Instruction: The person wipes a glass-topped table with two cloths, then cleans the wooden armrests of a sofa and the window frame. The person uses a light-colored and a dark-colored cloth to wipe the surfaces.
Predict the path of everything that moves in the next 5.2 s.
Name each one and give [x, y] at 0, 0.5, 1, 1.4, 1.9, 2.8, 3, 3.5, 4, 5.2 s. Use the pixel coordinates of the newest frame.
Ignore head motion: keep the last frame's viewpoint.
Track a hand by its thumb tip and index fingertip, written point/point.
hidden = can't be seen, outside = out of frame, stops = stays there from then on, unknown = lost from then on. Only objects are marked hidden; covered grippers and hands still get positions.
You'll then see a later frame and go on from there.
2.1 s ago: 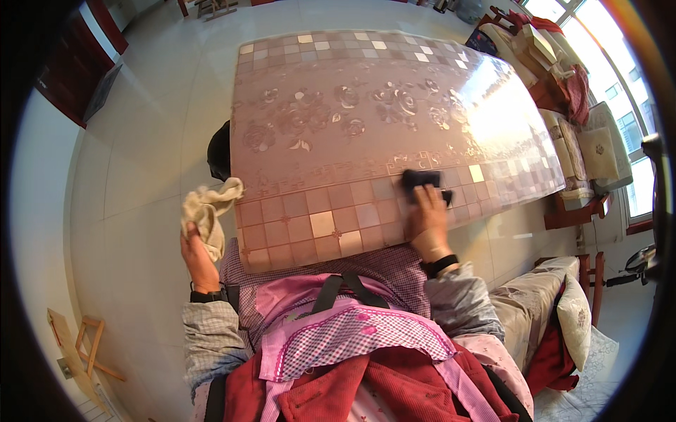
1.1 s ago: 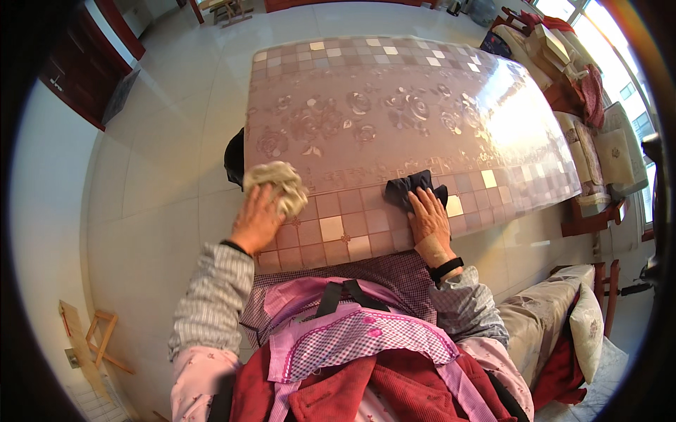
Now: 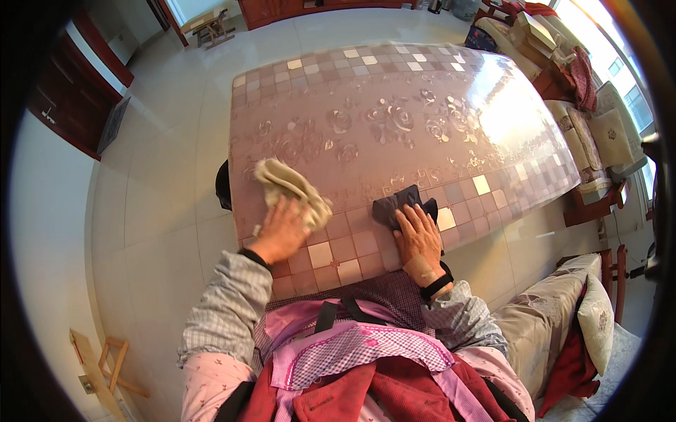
beige cloth: [295, 194] [280, 192] [298, 233] [299, 233] [298, 234] [294, 234] [293, 234] [291, 235] [290, 236] [296, 231]
dark navy cloth: hidden [402, 207] [466, 180] [359, 208] [403, 137] [435, 207] [512, 196] [476, 192] [490, 205] [393, 219]
left hand: [304, 230]/[303, 203] [292, 234]/[290, 207] [303, 275]/[300, 252] [304, 277]/[300, 255] [306, 278]/[301, 257] [299, 277]/[292, 256] [298, 277]/[291, 256] [295, 278]/[288, 256] [294, 279]/[288, 258] [301, 277]/[299, 254]

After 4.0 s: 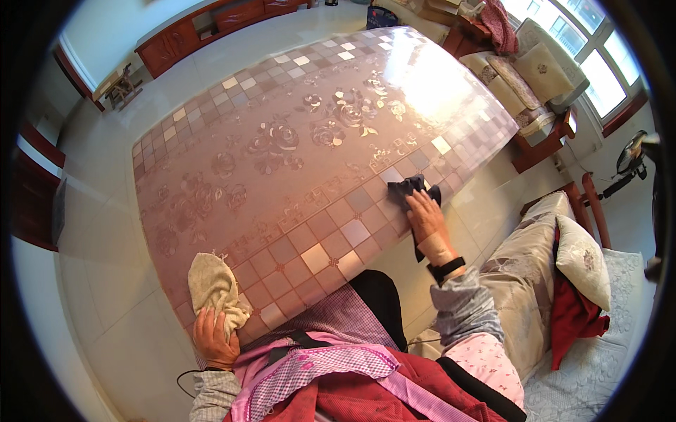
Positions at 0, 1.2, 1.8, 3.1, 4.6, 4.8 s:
beige cloth: [215, 292] [220, 286] [201, 283] [202, 285] [232, 248] [236, 245]
dark navy cloth: [414, 193] [304, 247] [347, 189] [378, 205] [485, 140] [461, 132]
left hand: [234, 331]/[221, 314] [240, 328]/[230, 307] [224, 324]/[212, 300] [222, 317]/[208, 293] [250, 279]/[239, 251] [256, 276]/[244, 247]
right hand: [410, 215]/[408, 199] [314, 277]/[300, 261] [347, 210]/[342, 191] [366, 222]/[364, 204] [477, 146]/[478, 136] [450, 141]/[453, 129]

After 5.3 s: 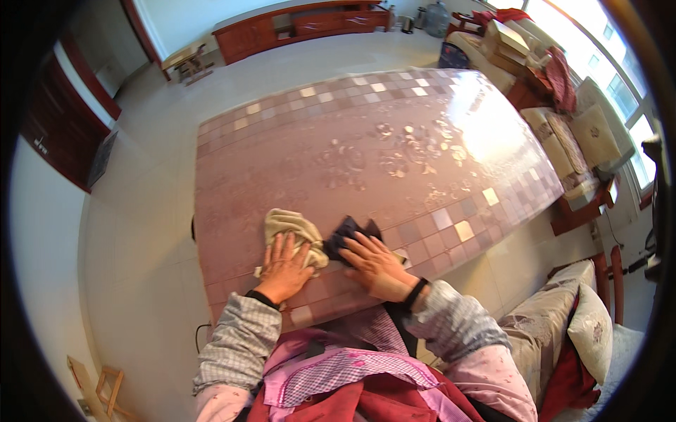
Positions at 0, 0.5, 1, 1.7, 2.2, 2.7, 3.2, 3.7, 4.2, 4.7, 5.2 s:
beige cloth: [293, 236] [230, 211] [229, 227] [276, 218] [331, 186] [329, 192] [328, 197] [372, 189] [412, 140] hidden hidden
dark navy cloth: [352, 237] [443, 223] [444, 232] [406, 172] [431, 209] [455, 185] [460, 141] [481, 204] [544, 180] [535, 156] [524, 165]
left hand: [311, 271]/[307, 243] [235, 233]/[231, 214] [239, 266]/[234, 245] [304, 237]/[289, 218] [359, 215]/[344, 190] unknown
right hand: [350, 272]/[345, 249] [434, 245]/[437, 226] [436, 256]/[438, 238] [401, 192]/[398, 178] [430, 228]/[423, 213] [446, 202]/[449, 187] [451, 152]/[453, 141] [484, 221]/[476, 207] [536, 184]/[540, 178] [525, 159]/[531, 153] [514, 170]/[519, 164]

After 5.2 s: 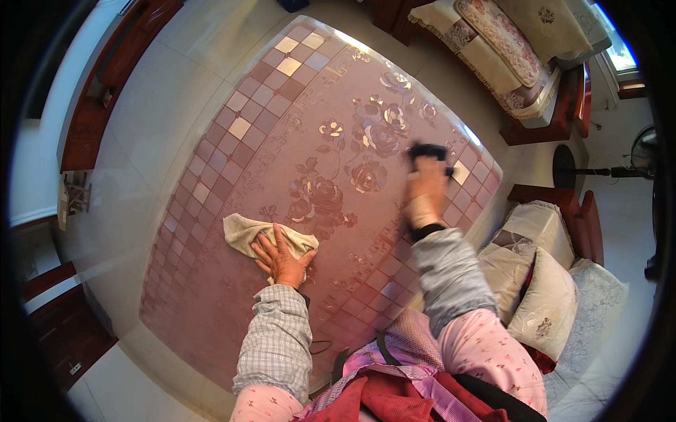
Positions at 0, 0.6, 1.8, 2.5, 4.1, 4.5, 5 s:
beige cloth: hidden [267, 242] [266, 238] [233, 232] stops
dark navy cloth: [430, 158] [426, 180] [433, 166] [477, 158] [307, 51] [285, 154] [394, 90]
right hand: [412, 177]/[421, 158] [418, 197]/[417, 177] [425, 182]/[426, 164] [464, 165]/[474, 152] [299, 80]/[291, 68] [306, 177]/[287, 163] [384, 115]/[383, 95]

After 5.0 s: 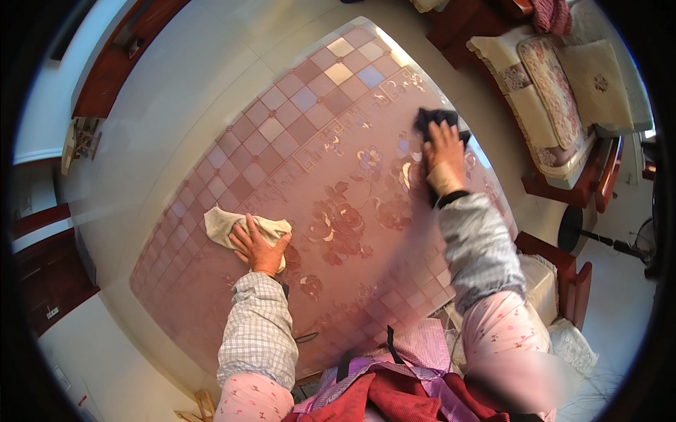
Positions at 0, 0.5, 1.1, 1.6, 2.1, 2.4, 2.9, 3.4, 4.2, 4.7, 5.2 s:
beige cloth: [245, 231] [244, 241] [253, 269] hidden hidden hidden [247, 273] [249, 271] [212, 304] stops
dark navy cloth: [440, 127] [472, 183] [421, 251] [451, 224] [457, 208] [445, 204] [438, 171] [492, 237] [371, 303] [306, 311] [280, 311]
left hand: [289, 238]/[246, 215] [276, 257]/[252, 233] [292, 292]/[260, 264] unknown
right hand: [423, 150]/[428, 129] [454, 198]/[461, 181] [406, 266]/[414, 251] [437, 233]/[445, 217] [442, 216]/[452, 202] [426, 223]/[429, 208] [428, 191]/[432, 174] [477, 242]/[490, 230] [365, 315]/[364, 304] [318, 325]/[304, 313] [287, 324]/[277, 313]

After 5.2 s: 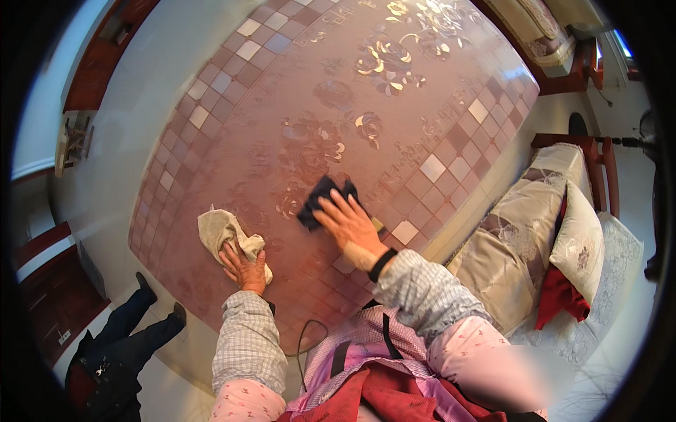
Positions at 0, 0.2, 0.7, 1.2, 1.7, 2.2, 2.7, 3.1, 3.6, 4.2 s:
beige cloth: [230, 237] [231, 236] [234, 234] [227, 228] [312, 228] [360, 187] [445, 146] [437, 146] [419, 112] [394, 71]
dark navy cloth: [326, 202] [410, 173] [385, 228] [377, 283] [415, 326] [478, 346] [498, 281] [527, 208] [487, 113] [518, 82]
right hand: [337, 219]/[323, 205] [411, 196]/[406, 179] [372, 254]/[374, 233] [372, 301]/[366, 288] [418, 340]/[418, 326] [480, 341]/[491, 329] [498, 291]/[502, 272] [540, 194]/[532, 190] [479, 129]/[485, 107] [511, 86]/[518, 77]

